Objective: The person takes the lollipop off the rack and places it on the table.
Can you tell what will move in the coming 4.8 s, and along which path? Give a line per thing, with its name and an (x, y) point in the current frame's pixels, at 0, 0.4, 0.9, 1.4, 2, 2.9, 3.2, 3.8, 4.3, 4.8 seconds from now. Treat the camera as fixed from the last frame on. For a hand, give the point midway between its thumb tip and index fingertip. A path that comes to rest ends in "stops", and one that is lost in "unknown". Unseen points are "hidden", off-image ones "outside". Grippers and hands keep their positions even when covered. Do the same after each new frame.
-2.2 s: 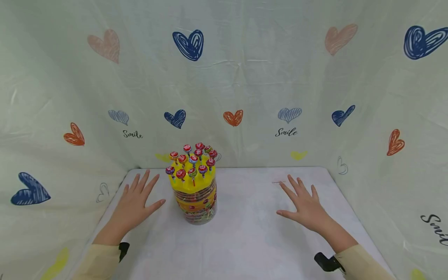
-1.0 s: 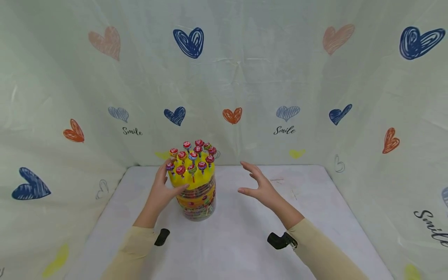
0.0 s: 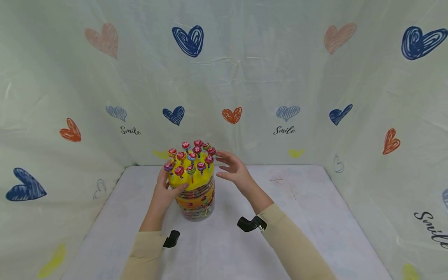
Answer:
dark red lollipop with yellow stick: (211, 152) (211, 153) (211, 153) (217, 147) (231, 160) (233, 184) (235, 189) (236, 193) stops
right hand: (214, 162) (211, 159) (211, 159) (216, 153) (229, 164) (231, 188) (233, 193) (234, 197) stops

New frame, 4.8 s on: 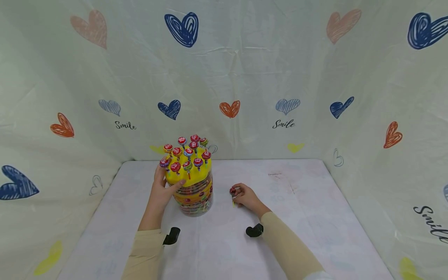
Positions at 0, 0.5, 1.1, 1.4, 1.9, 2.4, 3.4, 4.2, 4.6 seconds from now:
red lollipop with pale green stick: (206, 156) (206, 156) (206, 156) (206, 156) (206, 156) (206, 156) (208, 153) (227, 161) (233, 172)
right hand: (230, 195) (230, 195) (228, 182) (223, 173) (212, 164) (206, 165) (207, 162) (225, 168) (231, 177)

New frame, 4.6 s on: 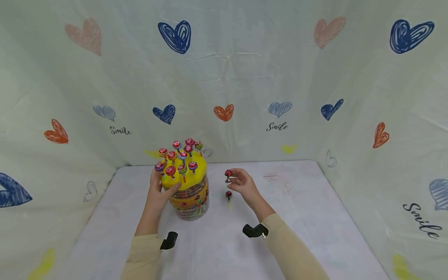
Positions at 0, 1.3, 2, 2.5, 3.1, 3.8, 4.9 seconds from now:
red lollipop with pale green stick: (228, 174) (237, 192) stops
right hand: (227, 180) (234, 197) (232, 198) (231, 198) (232, 196) (219, 175) (195, 156)

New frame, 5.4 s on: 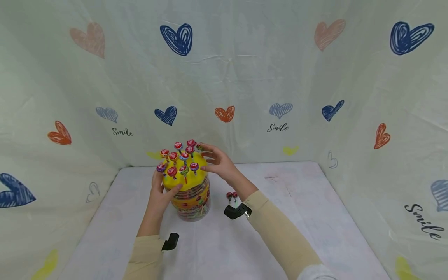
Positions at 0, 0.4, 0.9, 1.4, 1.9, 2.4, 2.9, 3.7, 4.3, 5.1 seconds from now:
green lollipop with red stick: (199, 147) (201, 146) (213, 144) (225, 153) (234, 164) (241, 177) (244, 187) (243, 194) stops
right hand: (197, 155) (198, 154) (212, 151) (223, 159) (233, 170) (240, 182) (242, 192) (240, 199) (239, 199) (240, 194)

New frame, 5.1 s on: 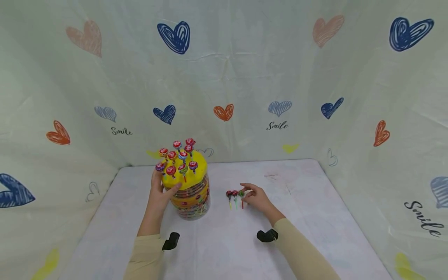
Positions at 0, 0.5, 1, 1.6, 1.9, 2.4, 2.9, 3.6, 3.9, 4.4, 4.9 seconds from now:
purple and pink lollipop: (193, 166) (193, 166) (193, 166) (193, 166) (193, 166) (193, 166) (197, 161) (222, 167) (231, 172) (242, 180) (248, 187)
right hand: (240, 193) (226, 181) (209, 177) (196, 174) (192, 175) (191, 175) (195, 169) (221, 172) (231, 177) (242, 184) (246, 190)

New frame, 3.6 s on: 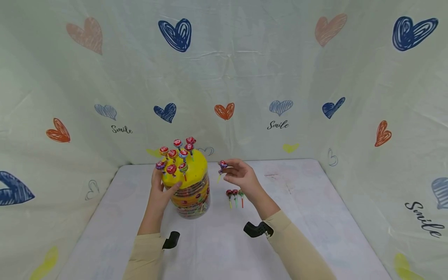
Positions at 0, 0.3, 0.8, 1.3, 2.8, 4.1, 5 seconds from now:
purple and pink lollipop: (223, 166) (232, 171) (243, 179) (248, 186) (248, 191) (247, 193) hidden
right hand: (221, 171) (232, 176) (242, 183) (247, 189) (245, 195) (243, 189) (214, 176)

